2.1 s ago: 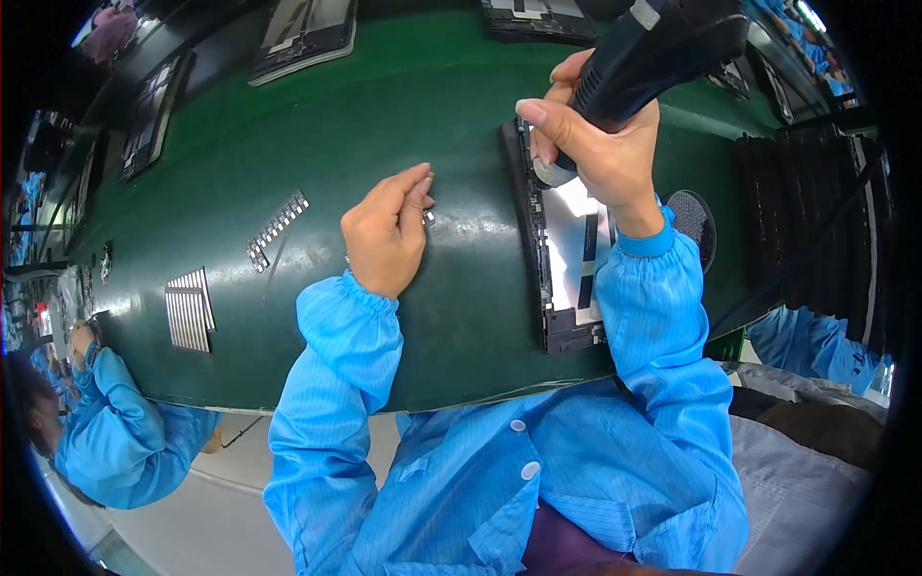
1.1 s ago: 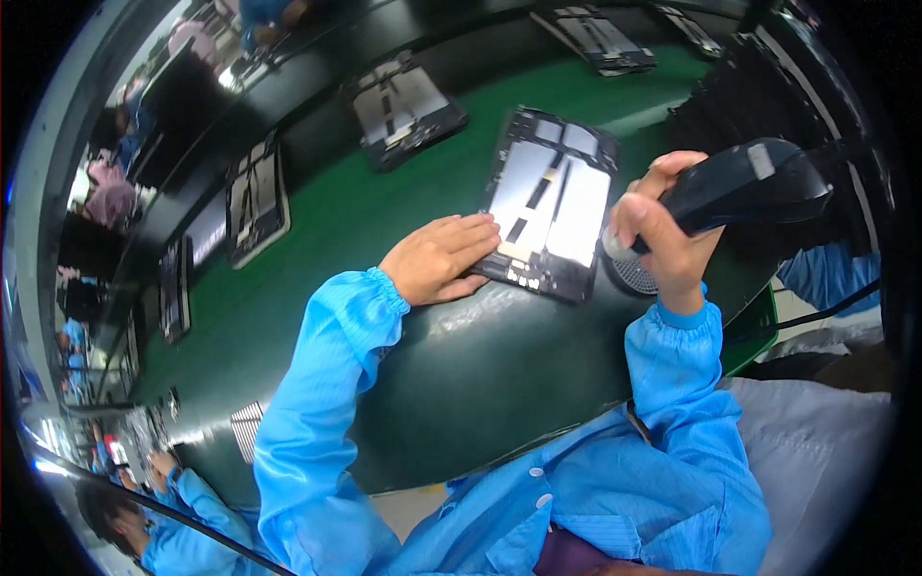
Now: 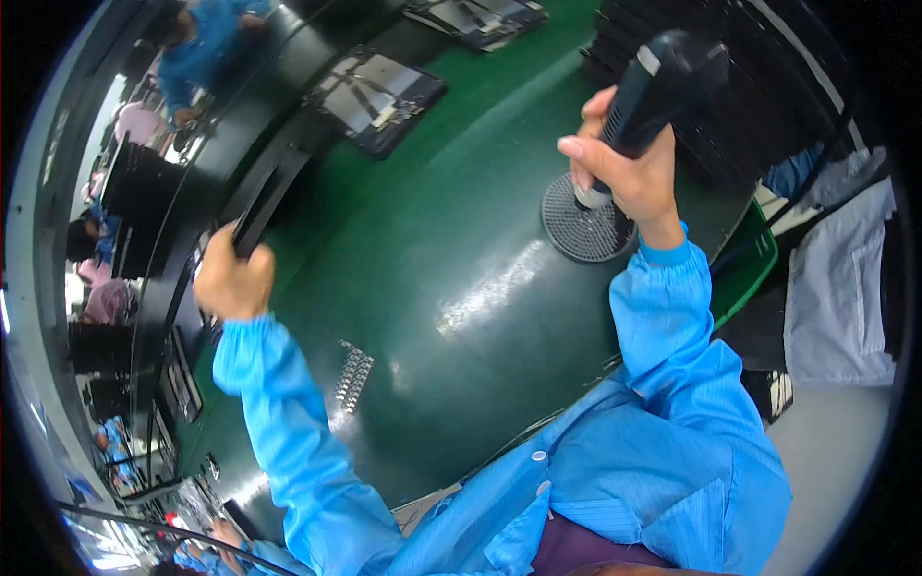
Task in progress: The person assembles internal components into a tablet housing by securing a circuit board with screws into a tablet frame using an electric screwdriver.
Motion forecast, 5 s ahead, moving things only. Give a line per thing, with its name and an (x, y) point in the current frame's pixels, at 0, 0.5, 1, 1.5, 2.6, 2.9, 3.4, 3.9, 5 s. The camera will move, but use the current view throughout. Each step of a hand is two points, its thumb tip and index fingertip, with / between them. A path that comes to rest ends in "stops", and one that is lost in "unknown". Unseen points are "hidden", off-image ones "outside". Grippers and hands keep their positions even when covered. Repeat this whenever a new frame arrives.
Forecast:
black electric screwdriver: (645, 101) (636, 76) (643, 70) (643, 82) (437, 138) (436, 141) (444, 138) (438, 142) (427, 172)
open black tablet frame: (269, 199) (469, 281) (508, 266) (523, 260) stops
left hand: (249, 247)/(236, 223) (502, 397)/(477, 345) (456, 295)/(426, 251) (457, 301)/(452, 293) (461, 258)/(456, 263) (460, 256)/(458, 264) (468, 279)/(454, 269) (468, 275)/(458, 269) (442, 275)/(440, 274)
right hand: (566, 144)/(584, 112) (575, 113)/(587, 86) (587, 100)/(599, 80) (584, 113)/(585, 67) (393, 239)/(384, 194) (391, 245)/(388, 203) (392, 242)/(383, 197) (388, 251)/(380, 203) (390, 265)/(383, 228)

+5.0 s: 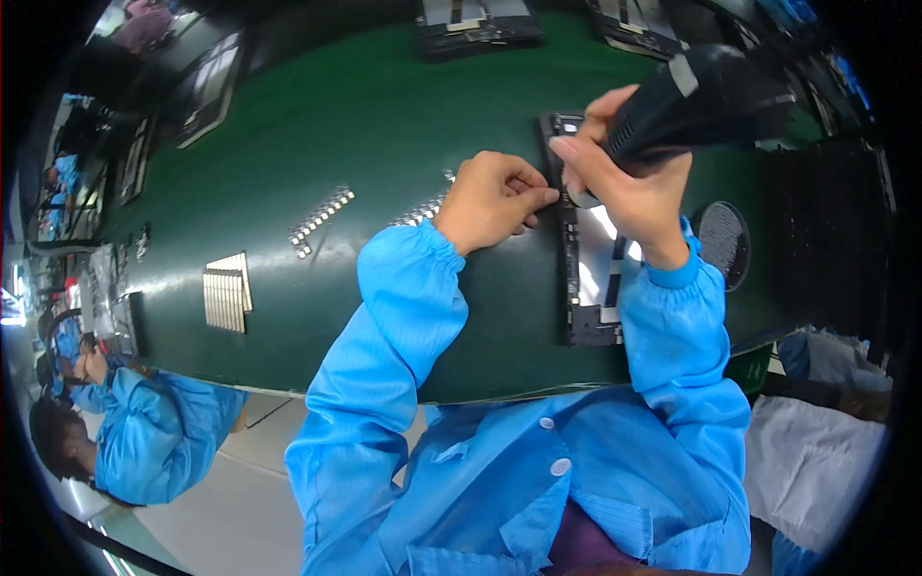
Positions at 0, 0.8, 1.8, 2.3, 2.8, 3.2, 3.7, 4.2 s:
black electric screwdriver: (677, 112) (829, 214) (810, 198) (810, 200) (746, 128) (707, 91) (702, 89) (748, 103)
open black tablet frame: (598, 238) (598, 238) (598, 238) (598, 238) (598, 238) (598, 238) (598, 238) (616, 225)
double-row strip of metal clips: (424, 210) (420, 227) (372, 225) stops
left hand: (540, 192)/(532, 190) (453, 198)/(445, 188) (540, 260)/(547, 252) (538, 257)/(543, 251) (487, 210)/(486, 199) (476, 199)/(473, 190) (472, 200)/(484, 191) (607, 354)/(627, 321)
right hand: (558, 144)/(585, 109) (789, 187)/(799, 179) (775, 172)/(788, 170) (777, 173)/(787, 172) (642, 121)/(671, 86) (583, 109)/(612, 72) (584, 114)/(612, 83) (629, 101)/(659, 72)

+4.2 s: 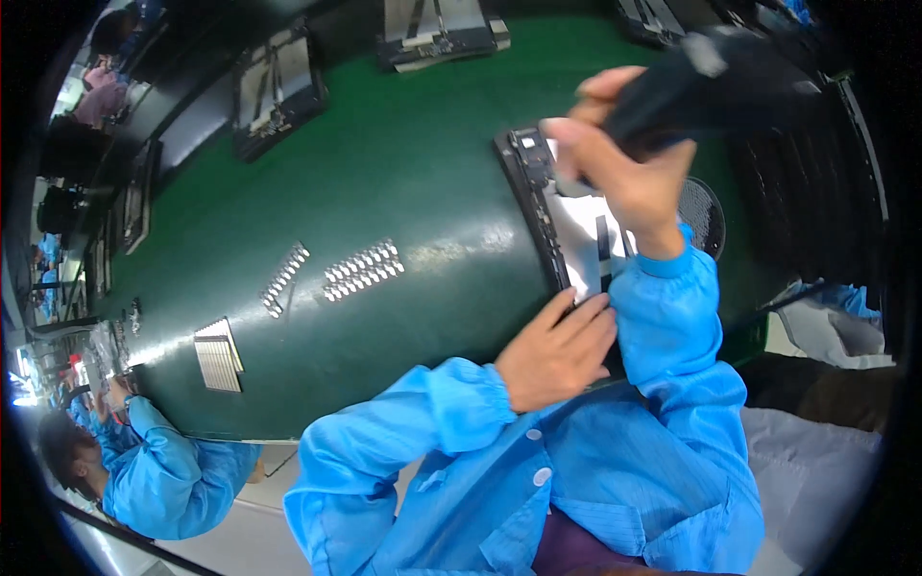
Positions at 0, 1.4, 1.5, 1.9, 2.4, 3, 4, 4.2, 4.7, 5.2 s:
black electric screwdriver: (677, 98) (744, 182) (742, 177) (791, 149) (768, 140) (790, 152) (781, 138) (805, 153) (783, 124) (741, 101)
open black tablet frame: (579, 233) (558, 3) stops
open black tablet frame: (439, 29) (408, 27) (401, 13) (419, 44) (581, 234) (614, 207) (629, 201) (634, 208) (632, 221) (632, 221)
left hand: (591, 359)/(603, 326) (359, 89)/(367, 52) (349, 66)/(355, 32) (329, 88)/(344, 44) (529, 352)/(550, 322) (611, 338)/(642, 273) (637, 207)/(646, 196) (655, 225)/(658, 214) (584, 199)/(575, 195) (595, 195)/(586, 189)
right hand: (554, 129)/(580, 91) (699, 198)/(714, 169) (700, 193)/(715, 168) (750, 159)/(763, 113) (724, 144)/(736, 126) (756, 140)/(761, 127) (748, 131)/(757, 123) (768, 138)/(776, 125) (736, 127)/(742, 96) (662, 140)/(665, 103)

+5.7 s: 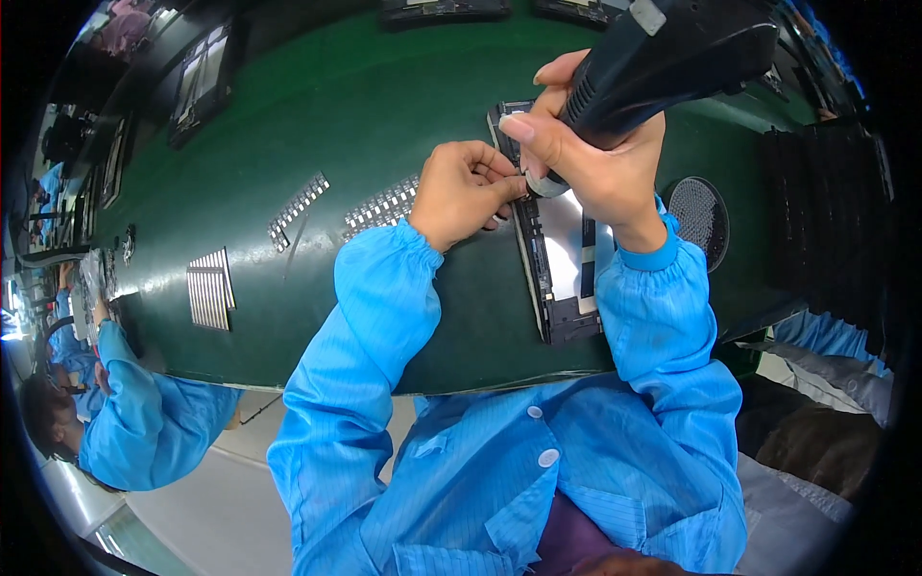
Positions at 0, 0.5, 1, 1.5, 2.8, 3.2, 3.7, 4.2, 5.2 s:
black electric screwdriver: (648, 69) (635, 98) (761, 138) (809, 199) (760, 122) (661, 54) (647, 52) (683, 63) (721, 202)
open black tablet frame: (565, 230) (565, 230) (565, 230) (565, 230) (565, 230) (565, 230) (565, 230) (571, 214) outside
open black tablet frame: (576, 9) (576, 9) (576, 9) (576, 9) (576, 9) (576, 9) (576, 9) (576, 9) outside
double-row strip of metal clips: (382, 207) (382, 207) (388, 216) (393, 201) (397, 182) stops
left hand: (524, 183)/(511, 182) (514, 189)/(506, 185) (362, 230)/(342, 213) (362, 214)/(353, 210) (502, 209)/(505, 198) (450, 169)/(448, 156) (442, 170)/(448, 164) (554, 329)/(565, 297) (371, 40)/(389, 7)
right hand: (512, 125)/(535, 72) (496, 150)/(519, 103) (634, 133)/(667, 88) (765, 171)/(777, 161) (684, 106)/(708, 68) (532, 94)/(559, 49) (522, 98)/(549, 66) (551, 80)/(583, 54) (623, 217)/(662, 148)

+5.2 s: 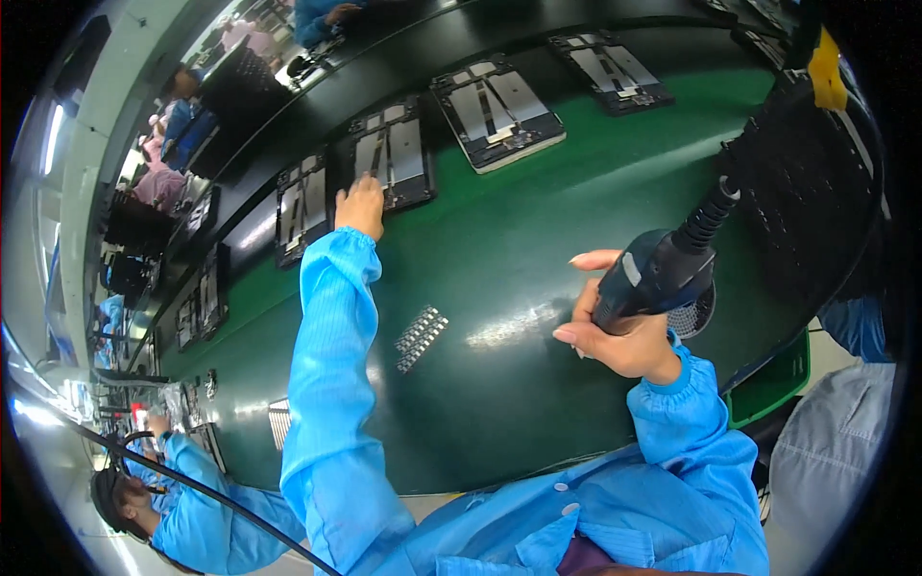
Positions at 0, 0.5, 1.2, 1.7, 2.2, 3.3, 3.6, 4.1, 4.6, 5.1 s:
black electric screwdriver: (651, 276) (709, 241) (759, 167) (760, 156) (778, 168) (617, 185) (613, 180) (618, 188) (786, 156) (772, 150)
open black tablet frame: (389, 156) (387, 179) (583, 314) (625, 311) stops
double-row strip of metal clips: (419, 337) (419, 337) (419, 337) (419, 337) (419, 337) (419, 337) (419, 337) (464, 305) (462, 316) (460, 319)
left hand: (371, 216)/(375, 183) (329, 236)/(323, 211) (529, 317)/(504, 257) (543, 281)/(535, 254) (560, 326)/(556, 319) (572, 288)/(559, 284) (573, 287)/(559, 283) (452, 327)/(432, 315) (466, 327)/(456, 325) (557, 332)/(555, 320)
right hand: (561, 332)/(577, 260) (619, 279)/(646, 238) (715, 167)/(725, 156) (717, 161)/(729, 152) (739, 167)/(744, 140) (545, 253)/(552, 212) (540, 258)/(545, 218) (548, 271)/(562, 238) (744, 155)/(754, 134) (729, 157)/(737, 146)

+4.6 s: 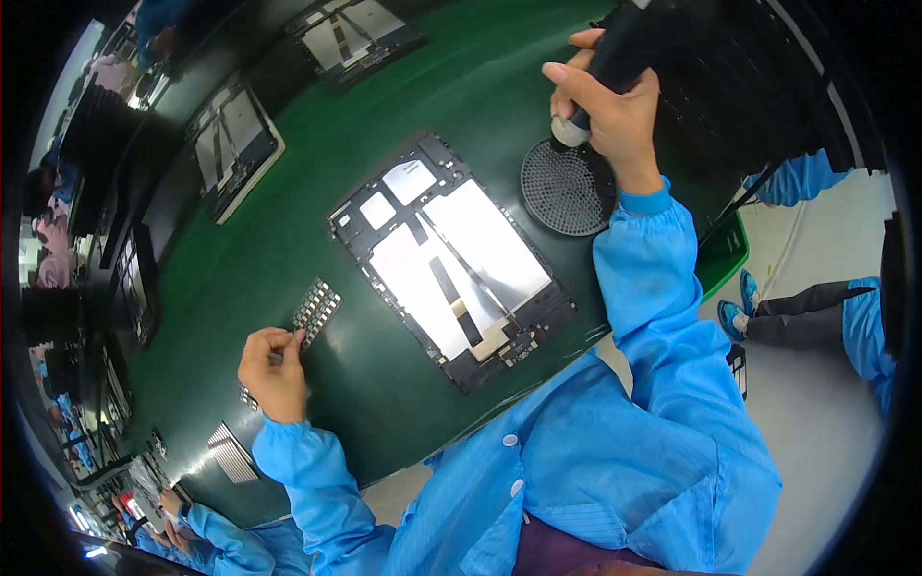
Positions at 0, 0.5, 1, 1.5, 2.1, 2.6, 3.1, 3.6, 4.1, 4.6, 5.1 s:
black electric screwdriver: (622, 58) (603, 54) (516, 92) (312, 164) (323, 164) (518, 67) (600, 44) (586, 42) (597, 36) (679, 34) (616, 58)
open black tablet frame: (451, 262) (451, 262) (451, 262) (451, 262) (451, 262) (438, 244) (419, 77) (368, 43) stops
open black tablet frame: (353, 36) (353, 36) (353, 36) (353, 36) (353, 36) (353, 36) (353, 36) (267, 98) (251, 93) (435, 217) (474, 234)
left hand: (300, 335)/(290, 337) (376, 321)/(369, 310) (393, 317)/(388, 306) (294, 319)/(290, 309) (365, 361)/(361, 344) (435, 369)/(442, 337) (399, 150)/(393, 118) (268, 160)/(262, 121) (231, 135)/(226, 114) (415, 339)/(426, 294) (400, 263)/(392, 251)
right hand: (554, 69)/(568, 40) (534, 76)/(548, 60) (420, 128)/(427, 67) (282, 252)/(273, 207) (292, 255)/(284, 217) (385, 159)/(395, 95) (534, 61)/(548, 30) (526, 60)/(542, 35) (542, 58)/(559, 36) (610, 40)/(625, 11) (536, 100)/(538, 43)

